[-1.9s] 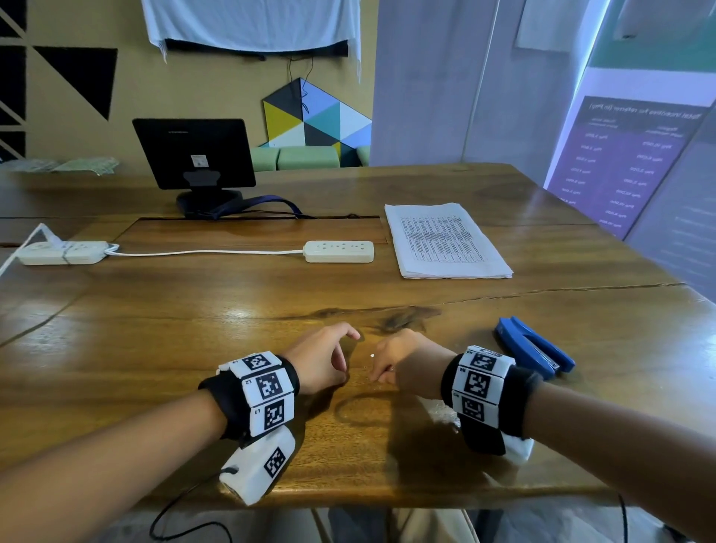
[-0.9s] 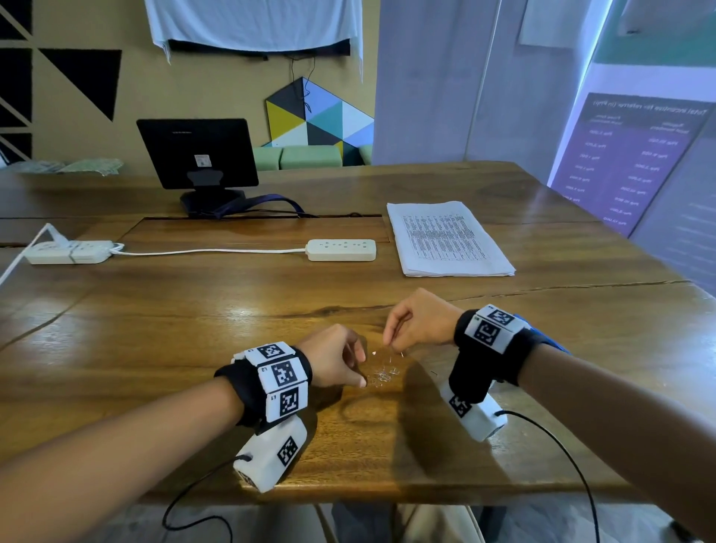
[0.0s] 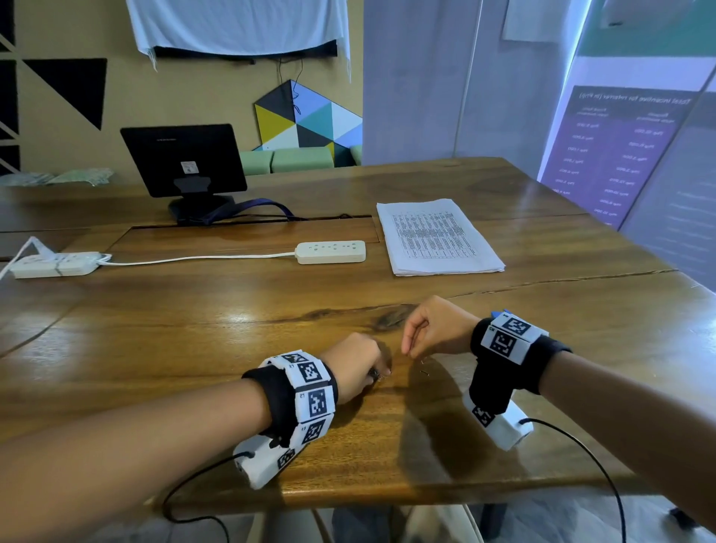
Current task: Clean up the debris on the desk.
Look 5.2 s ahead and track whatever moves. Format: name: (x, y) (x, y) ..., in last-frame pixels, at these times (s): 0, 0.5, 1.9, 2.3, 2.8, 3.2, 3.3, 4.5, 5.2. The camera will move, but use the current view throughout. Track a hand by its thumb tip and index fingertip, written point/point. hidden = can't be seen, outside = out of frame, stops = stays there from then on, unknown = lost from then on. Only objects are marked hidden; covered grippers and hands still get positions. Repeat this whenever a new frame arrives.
small loose metal staples: (379, 373) (381, 372) (614, 378) outside hidden hidden hidden hidden hidden
left hand: (376, 371)/(391, 364) (382, 365)/(386, 365) (606, 379)/(618, 377) outside outside outside outside outside (449, 359)/(453, 347)
right hand: (405, 358)/(403, 354) (409, 360)/(408, 356) (684, 463)/(703, 463) outside outside outside outside outside (506, 380)/(504, 380)

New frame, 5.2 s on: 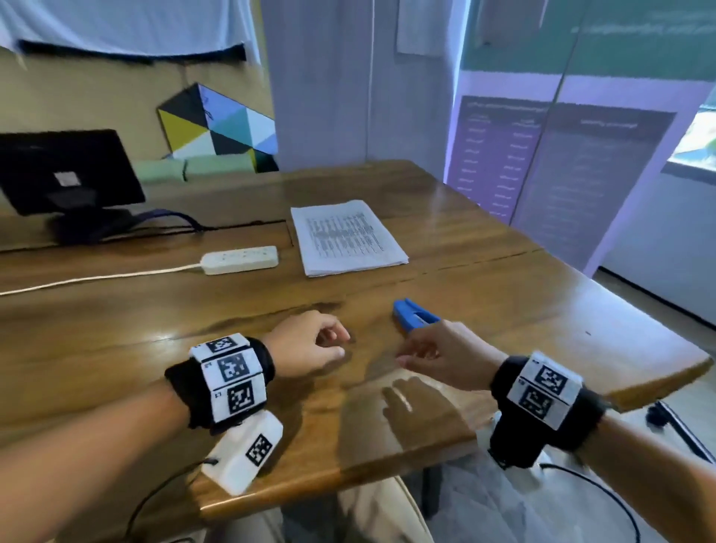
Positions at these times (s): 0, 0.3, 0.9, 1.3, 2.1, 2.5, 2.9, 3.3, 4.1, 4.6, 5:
small loose metal staples: hidden (273, 370) (273, 370) (273, 370) (273, 370) (273, 370) (254, 377) (255, 382) stops
left hand: (346, 348)/(351, 337) (262, 389)/(244, 343) (267, 382)/(258, 355) (260, 381)/(274, 353) (206, 364)/(213, 358) (76, 484)/(43, 421) (239, 478)/(204, 396) (262, 424)/(228, 366) (244, 384)/(244, 371) (267, 382)/(266, 365) (239, 391)/(246, 370)
right hand: (397, 359)/(398, 359) (332, 389)/(339, 351) (324, 366)/(320, 364) (367, 395)/(347, 400) (311, 381)/(307, 351) (288, 430)/(300, 351) (248, 453)/(264, 366) (268, 433)/(284, 355) (287, 363)/(272, 365) (277, 389)/(271, 372) (273, 385)/(259, 391)

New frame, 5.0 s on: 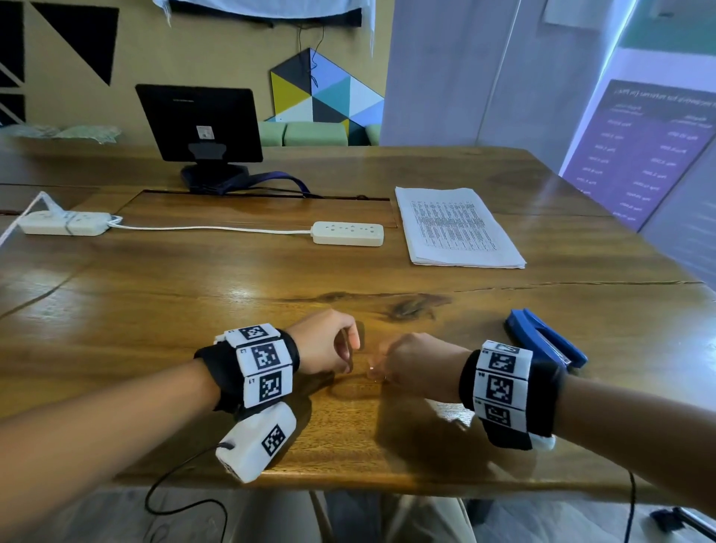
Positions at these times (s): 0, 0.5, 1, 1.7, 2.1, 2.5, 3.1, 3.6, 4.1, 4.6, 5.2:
small loose metal staples: (374, 368) (377, 379) (371, 381) (400, 377) hidden hidden hidden hidden outside hidden hidden
left hand: (352, 369)/(360, 349) (366, 373)/(374, 362) (363, 379)/(367, 365) (399, 377)/(407, 352) (398, 369)/(394, 369) (394, 370)/(393, 373) (397, 362)/(400, 361) (444, 349)/(443, 357) outside outside outside
right hand: (385, 372)/(366, 372) (385, 372)/(380, 372) (383, 382)/(374, 377) (412, 356)/(412, 351) (430, 346)/(428, 340) (430, 350)/(428, 345) (445, 361)/(444, 359) (518, 383)/(521, 379) outside outside outside

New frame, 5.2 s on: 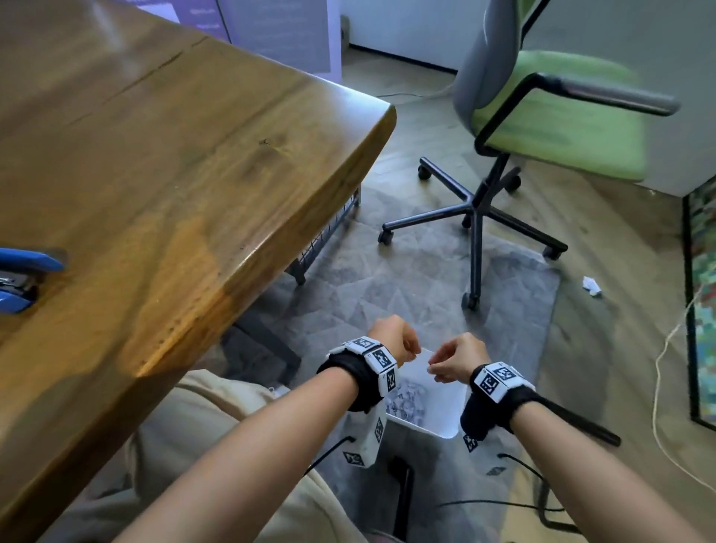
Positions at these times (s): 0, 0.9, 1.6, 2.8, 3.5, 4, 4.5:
left hand: (409, 356)/(415, 352) (355, 340)/(363, 325) outside outside outside outside outside
right hand: (430, 374)/(433, 370) (379, 320)/(370, 315) outside outside outside outside outside

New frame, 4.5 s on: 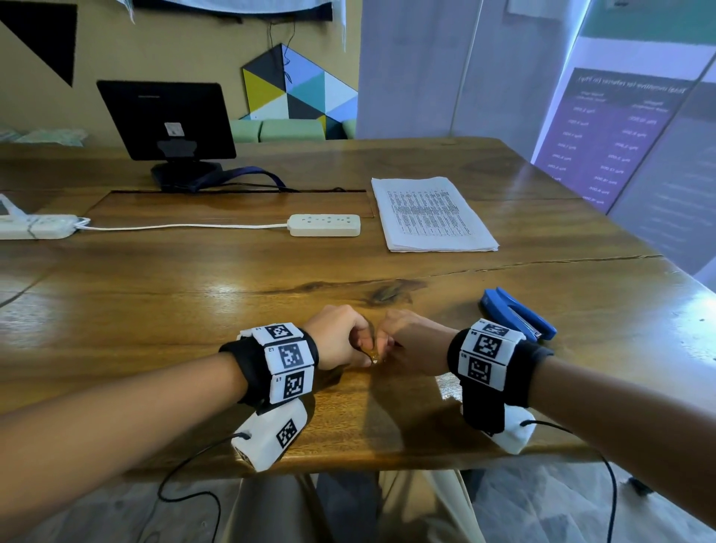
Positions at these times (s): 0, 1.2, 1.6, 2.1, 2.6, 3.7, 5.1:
left hand: (375, 360)/(370, 351) (386, 359)/(386, 358) (383, 347)/(385, 355) (383, 347)/(382, 353) (386, 341)/(372, 351) (395, 349)/(390, 350) outside
right hand: (384, 343)/(382, 357) (402, 341)/(401, 346) (407, 344)/(405, 349) (411, 341)/(407, 348) (417, 347)/(417, 353) (501, 367)/(506, 376) outside

